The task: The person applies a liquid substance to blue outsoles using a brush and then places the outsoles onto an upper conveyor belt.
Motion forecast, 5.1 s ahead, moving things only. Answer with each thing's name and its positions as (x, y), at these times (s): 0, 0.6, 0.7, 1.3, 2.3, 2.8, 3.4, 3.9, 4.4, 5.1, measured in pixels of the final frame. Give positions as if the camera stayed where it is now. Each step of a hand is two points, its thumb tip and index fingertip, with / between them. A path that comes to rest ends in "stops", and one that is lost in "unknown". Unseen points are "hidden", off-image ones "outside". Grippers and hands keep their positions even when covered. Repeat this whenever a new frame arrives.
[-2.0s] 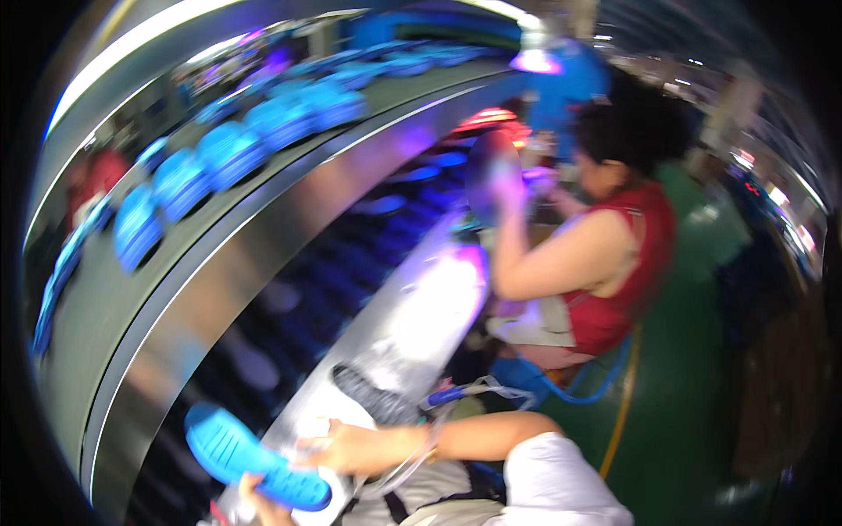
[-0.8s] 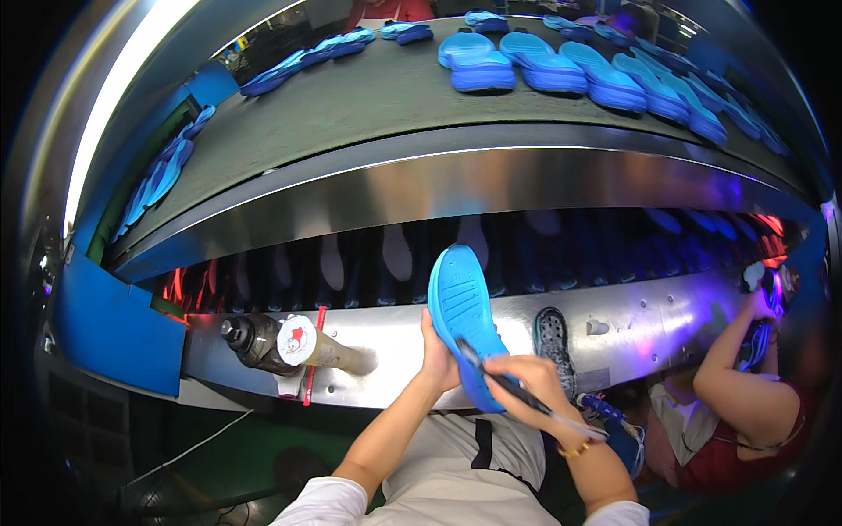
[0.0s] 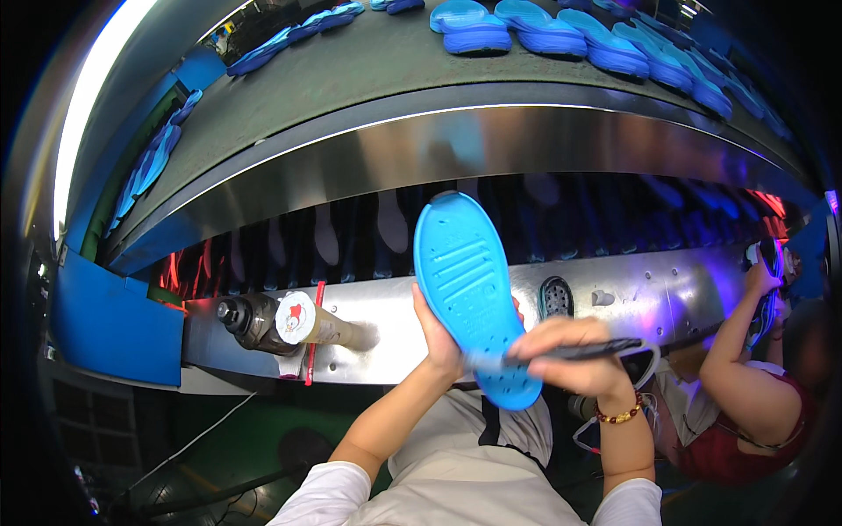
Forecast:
blue outsole: (475, 300) (407, 271) (396, 267) (492, 218) (502, 332) (481, 318) (470, 310) (436, 273) (449, 236) (500, 217)
black-handled brush with tube: (559, 352) (558, 344) (552, 385) (530, 356) (589, 368) (557, 331) (539, 392) (555, 388) (564, 341) (567, 367)
left hand: (413, 280)/(498, 271) (332, 292)/(424, 236) (318, 291)/(416, 229) (402, 287)/(465, 265) (451, 306)/(479, 315) (423, 269)/(497, 268) (407, 276)/(490, 262) (359, 259)/(447, 228) (362, 233)/(460, 202) (422, 257)/(482, 241)
right hand: (527, 359)/(521, 340) (535, 376)/(530, 356) (531, 398)/(523, 382) (523, 369)/(516, 349) (569, 385)/(559, 372) (539, 340)/(533, 321) (509, 394)/(501, 383) (531, 399)/(525, 382) (561, 348)/(554, 329) (544, 383)/(539, 365)

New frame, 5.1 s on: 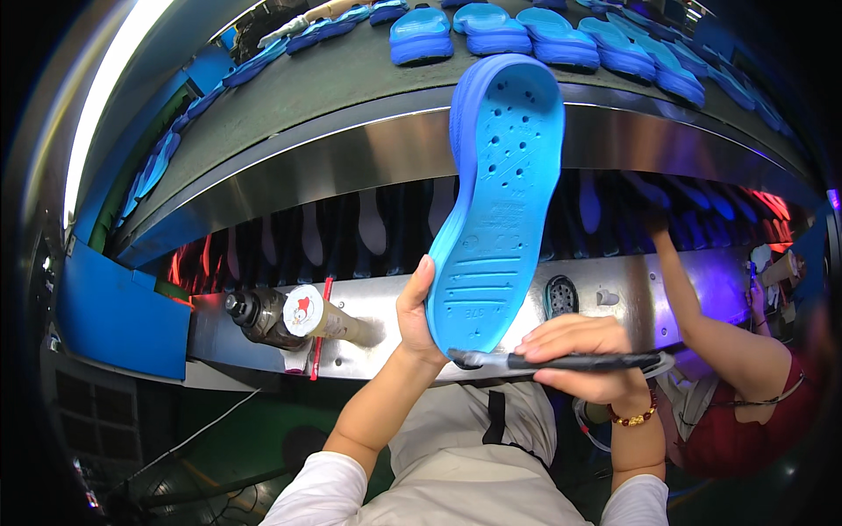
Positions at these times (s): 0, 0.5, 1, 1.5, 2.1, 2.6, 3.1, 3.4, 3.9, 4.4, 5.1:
blue outsole: (497, 217) (541, 321) (513, 332) (522, 298) (465, 277) (172, 153) stops
black-handled brush with tube: (559, 360) (565, 400) (598, 375) (570, 313) (620, 328) (575, 322) (554, 329) (559, 336) stops
left hand: (422, 254)/(480, 239) (491, 286)/(518, 303) (487, 300)/(500, 316) (468, 288)/(498, 294) (371, 306)/(410, 290) (138, 203)/(156, 153) unknown
right hand: (537, 376)/(532, 358) (548, 404)/(530, 399) (585, 377)/(567, 368) (556, 319)/(547, 307) (624, 337)/(611, 318) (590, 317)/(581, 325) (573, 335)/(547, 333) (668, 473)/(618, 455) (671, 453)/(633, 428) (672, 425)/(631, 404) (648, 387)/(607, 373)

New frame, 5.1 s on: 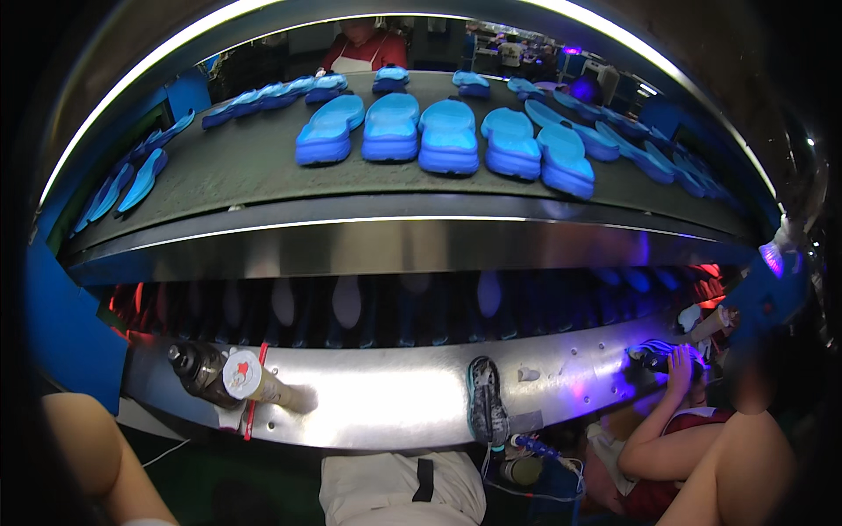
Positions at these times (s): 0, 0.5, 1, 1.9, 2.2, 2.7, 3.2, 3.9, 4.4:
blue outsole: (329, 130) (329, 130) (332, 131) (368, 412) (389, 414) (423, 392) (434, 403) (424, 398) (427, 387)
black-handled brush with tube: (488, 408) (488, 408) (494, 404) (502, 398) (498, 380) (510, 378) (480, 364) (496, 393) (507, 411)
left hand: (131, 438)/(104, 368) (142, 443)/(119, 385) (307, 166)/(293, 137) (363, 432)/(394, 417) (372, 412)/(410, 413) (384, 368)/(440, 374) (384, 378)/(455, 383) (379, 370)/(445, 376) (378, 360)/(448, 360)
right hand: (573, 449)/(536, 442) (523, 395)/(498, 396) (514, 387)/(504, 383) (520, 408)/(516, 402) (488, 381)/(491, 372) (518, 383)/(513, 365) (473, 363)/(470, 354) (478, 401)/(475, 387) (480, 419)/(473, 403)

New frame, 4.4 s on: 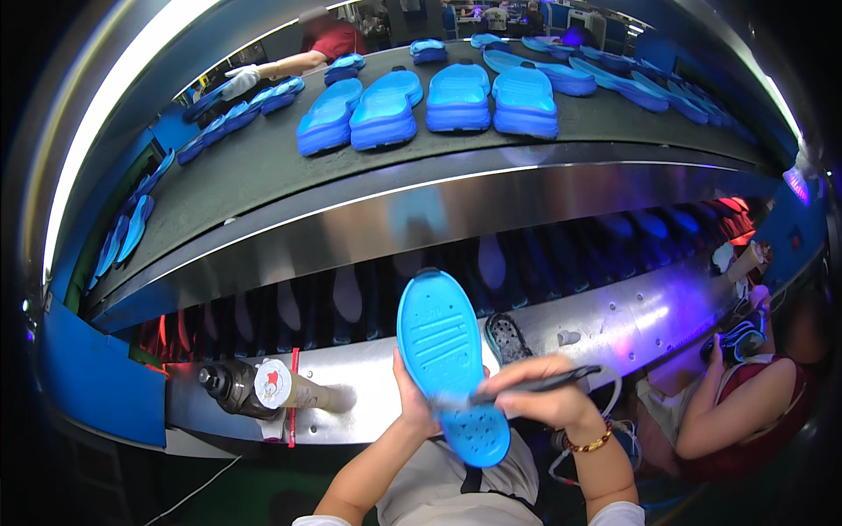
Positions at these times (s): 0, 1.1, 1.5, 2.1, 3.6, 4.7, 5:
blue outsole: (450, 368) (382, 330) (362, 330) (372, 285) (404, 364) (382, 331) (416, 293)
black-handled brush with tube: (524, 387) (535, 403) (477, 409) (491, 386) (494, 415) (493, 406) (484, 448)
left hand: (390, 348)/(462, 338) (317, 341)/(398, 299) (309, 336)/(368, 295) (322, 352)/(406, 305) (352, 350)/(407, 334) (298, 317)/(383, 287) (351, 362)/(407, 330)
right hand: (494, 398)/(485, 382) (509, 431)/(500, 417) (472, 416)/(459, 399) (480, 404)/(469, 389) (487, 427)/(478, 409) (493, 432)/(481, 414) (470, 445)/(462, 424)

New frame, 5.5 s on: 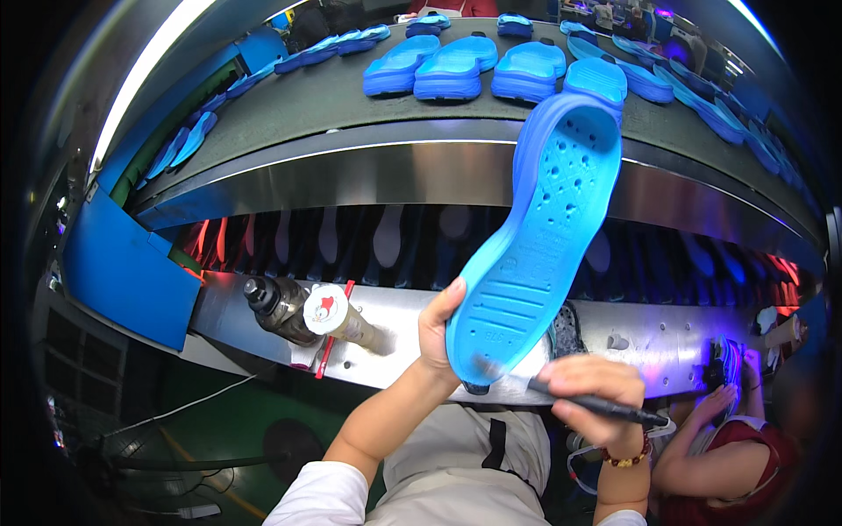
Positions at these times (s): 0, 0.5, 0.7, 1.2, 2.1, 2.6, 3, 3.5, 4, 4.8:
blue outsole: (537, 243) (554, 360) (537, 362) (540, 320) (211, 122) stops
blue outsole: (399, 66) (399, 66) (399, 66) (399, 66) (399, 66) (399, 66) (399, 66) (399, 66) (458, 60) (407, 235)
blue outsole: (454, 68) (454, 68) (454, 68) (454, 68) (454, 68) (454, 68) (454, 68) (485, 71) (517, 76) (566, 86)
blue outsole: (529, 72) (529, 72) (529, 72) (529, 72) (529, 72) (499, 69) (529, 55) (617, 86) stops
blue outsole: (596, 82) (596, 82) (596, 82) (596, 82) (596, 82) (566, 97) (585, 73) (670, 118) stops
black-handled brush with tube: (576, 396) (585, 426) (584, 428) (609, 328) (611, 365) (607, 370) (619, 377) (613, 363) (600, 361) (603, 358)
left hand: (453, 280)/(506, 265) (528, 324)/(543, 343) (522, 329)/(531, 351) (494, 312)/(526, 317) (308, 74)/(332, 60) (584, 123)/(538, 104) (620, 100)/(584, 81) (536, 59)/(513, 15) (532, 80)/(503, 70) (424, 326)/(391, 272)
right hand: (541, 414)/(541, 396) (560, 430)/(542, 424) (573, 425)/(553, 416) (597, 337)/(590, 322) (616, 362)/(610, 350) (612, 367)/(604, 356) (613, 370)/(608, 360) (612, 357)/(604, 349) (600, 356)/(592, 348) (602, 352)/(594, 343)

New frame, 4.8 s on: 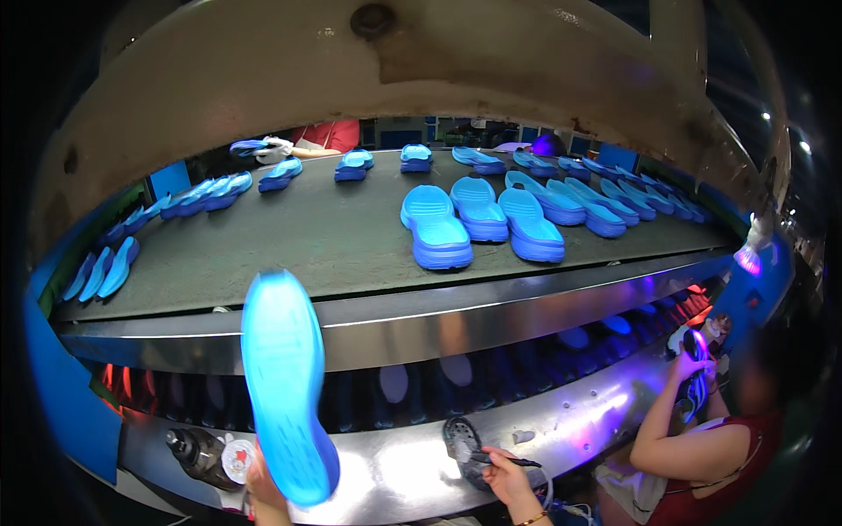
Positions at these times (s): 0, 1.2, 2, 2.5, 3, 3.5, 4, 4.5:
blue outsole: (287, 388) (375, 474) (362, 462) (377, 481) (383, 478) (364, 452) (321, 431) (327, 413)
black-handled brush with tube: (497, 459) (483, 465) (399, 502) (413, 491) (420, 506) (437, 503) (449, 515) (441, 490)
left hand: (309, 471)/(272, 428) (326, 465)/(372, 460) (320, 450)/(374, 443) (327, 456)/(388, 453) (327, 453)/(388, 448) (310, 436)/(390, 429) (263, 434)/(338, 407) (275, 432)/(353, 400)
right hand: (493, 455)/(484, 449) (475, 469)/(466, 456) (380, 499)/(376, 487) (393, 496)/(381, 483) (404, 516)/(391, 505) (418, 515)/(406, 502) (428, 525)/(415, 512) (437, 498)/(426, 484)

